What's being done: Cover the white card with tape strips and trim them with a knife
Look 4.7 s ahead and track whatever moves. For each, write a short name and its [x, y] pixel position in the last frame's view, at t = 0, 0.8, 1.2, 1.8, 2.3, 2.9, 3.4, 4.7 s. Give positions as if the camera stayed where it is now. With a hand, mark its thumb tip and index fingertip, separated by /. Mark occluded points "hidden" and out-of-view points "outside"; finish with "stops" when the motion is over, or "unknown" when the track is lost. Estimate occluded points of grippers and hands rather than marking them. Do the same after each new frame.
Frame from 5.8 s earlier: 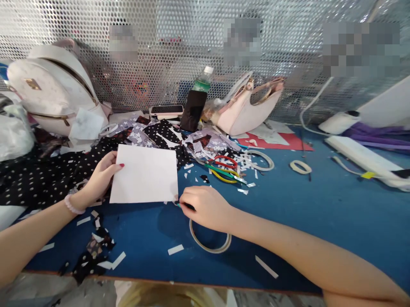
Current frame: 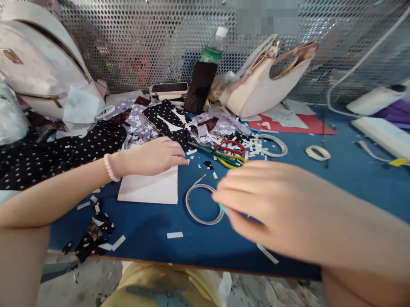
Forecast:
white card: [149, 182] [152, 176] [155, 175] [158, 175] stops
thin white tape roll: [205, 204] [204, 205] [194, 201] [196, 212] [191, 202] [197, 198] [200, 197] [223, 197]
left hand: [175, 166]/[183, 167] [142, 190]/[158, 178] [148, 189]/[162, 176] [151, 196]/[152, 203] [147, 193]/[145, 203] [147, 187]/[147, 200] [148, 192]/[146, 203] [150, 219]/[153, 222]

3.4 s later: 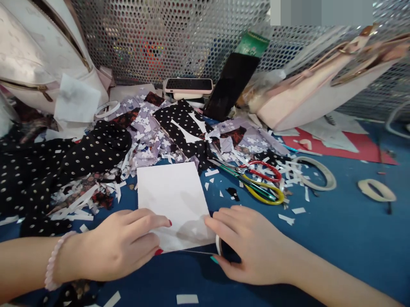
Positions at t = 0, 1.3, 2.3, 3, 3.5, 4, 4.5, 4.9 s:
thin white tape roll: [222, 241] [253, 245] stops
left hand: [154, 236]/[150, 246] [155, 286]/[160, 296] [155, 231]/[162, 239] [156, 245]/[161, 263] [155, 247]/[161, 265] [155, 248]/[155, 257] [153, 246]/[155, 258] [154, 250]/[152, 264]
right hand: [217, 242]/[204, 227] [184, 271]/[177, 265] [185, 250]/[179, 255] [173, 254]/[171, 260] stops

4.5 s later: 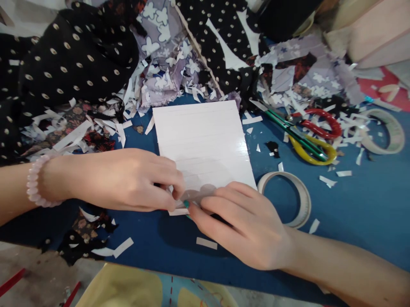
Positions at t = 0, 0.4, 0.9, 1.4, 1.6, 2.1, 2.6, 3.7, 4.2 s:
left hand: [167, 199]/[168, 211] [169, 203]/[165, 216] [172, 200]/[166, 217] [170, 202]/[163, 219] stops

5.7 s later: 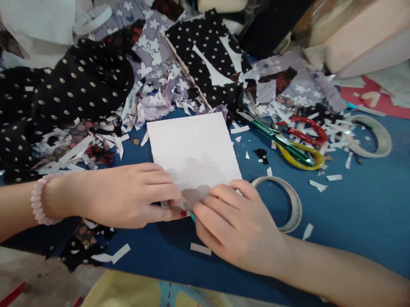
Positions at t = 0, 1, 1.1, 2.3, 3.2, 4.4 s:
white card: [193, 160] [191, 167] [190, 168] [189, 163] stops
thin white tape roll: [275, 205] [275, 205] hidden hidden [310, 230] [300, 217]
left hand: [160, 207]/[175, 216] [151, 210]/[172, 223] [152, 211]/[174, 222] [152, 225]/[186, 211] [149, 222]/[183, 213] [149, 219]/[181, 213]
right hand: [198, 208]/[195, 214] [229, 185]/[229, 195] [237, 179]/[233, 189] [238, 197]/[250, 204] [255, 190]/[264, 206] [245, 187]/[271, 200]

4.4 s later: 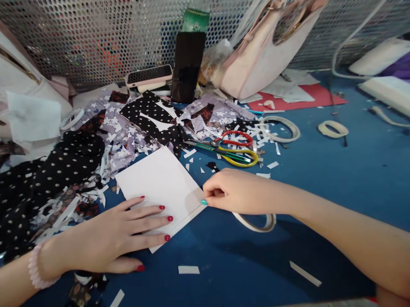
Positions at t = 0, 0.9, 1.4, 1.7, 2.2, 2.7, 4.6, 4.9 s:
white card: [161, 195] [161, 197] [160, 195] [159, 194] [157, 194] [156, 194] [146, 183] [146, 186]
thin white tape roll: [254, 213] [250, 214] [248, 211] [245, 212] [245, 212] [245, 212] [234, 234] [228, 233]
left hand: [141, 259]/[166, 242] [143, 259]/[166, 242] [142, 257]/[167, 242] [150, 262]/[172, 239] [155, 259]/[174, 236] [153, 252]/[171, 241] [112, 177]/[107, 147] [111, 181]/[108, 154]
right hand: [209, 200]/[225, 206] [211, 197]/[226, 202] [204, 197]/[220, 204] [190, 207]/[208, 201] [183, 207]/[205, 195] [180, 212]/[201, 196] [207, 213]/[203, 214] [212, 210]/[206, 215]

